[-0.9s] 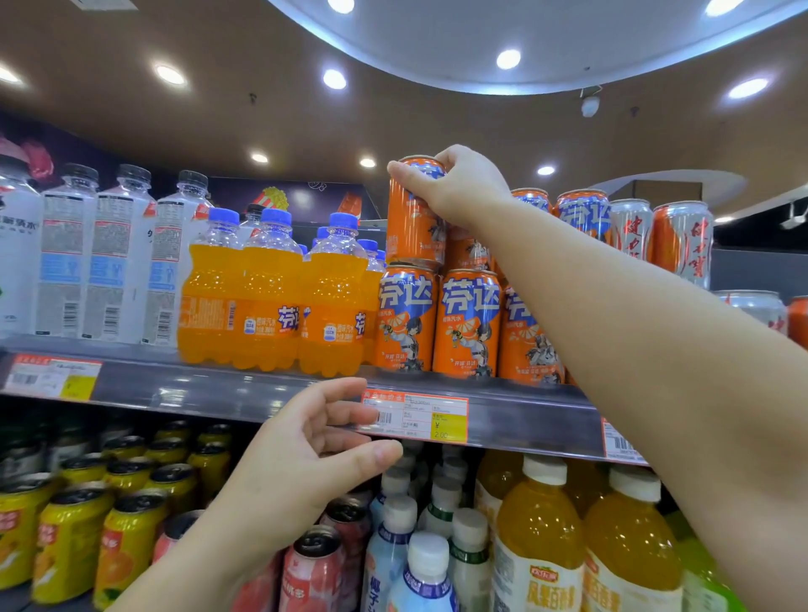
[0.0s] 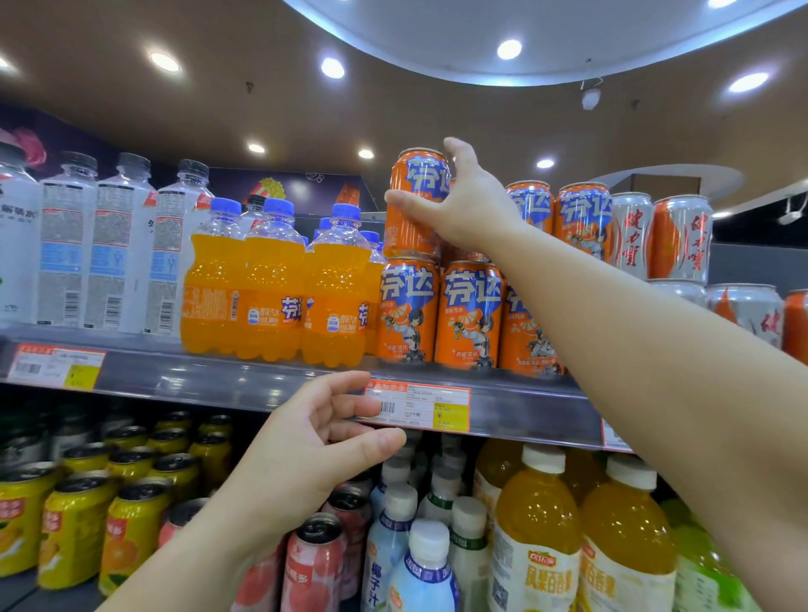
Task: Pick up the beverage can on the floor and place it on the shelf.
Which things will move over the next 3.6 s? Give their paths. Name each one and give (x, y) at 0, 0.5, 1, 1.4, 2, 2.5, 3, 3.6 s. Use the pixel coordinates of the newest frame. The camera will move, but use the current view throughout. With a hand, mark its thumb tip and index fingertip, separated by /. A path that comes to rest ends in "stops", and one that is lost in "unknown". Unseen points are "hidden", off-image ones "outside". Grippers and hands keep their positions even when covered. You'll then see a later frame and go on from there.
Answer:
left hand: (395, 445)/(377, 374) (419, 447)/(390, 369) (426, 449)/(399, 384) (441, 464)/(411, 391) (637, 489)/(541, 399) (723, 535)/(594, 419) (782, 579)/(608, 438) outside/(743, 457)
right hand: (391, 191)/(447, 138) (505, 319)/(521, 286) (569, 355)/(593, 315) (616, 343)/(642, 311) (682, 302)/(681, 266) (736, 294)/(726, 280) outside/(802, 289) outside

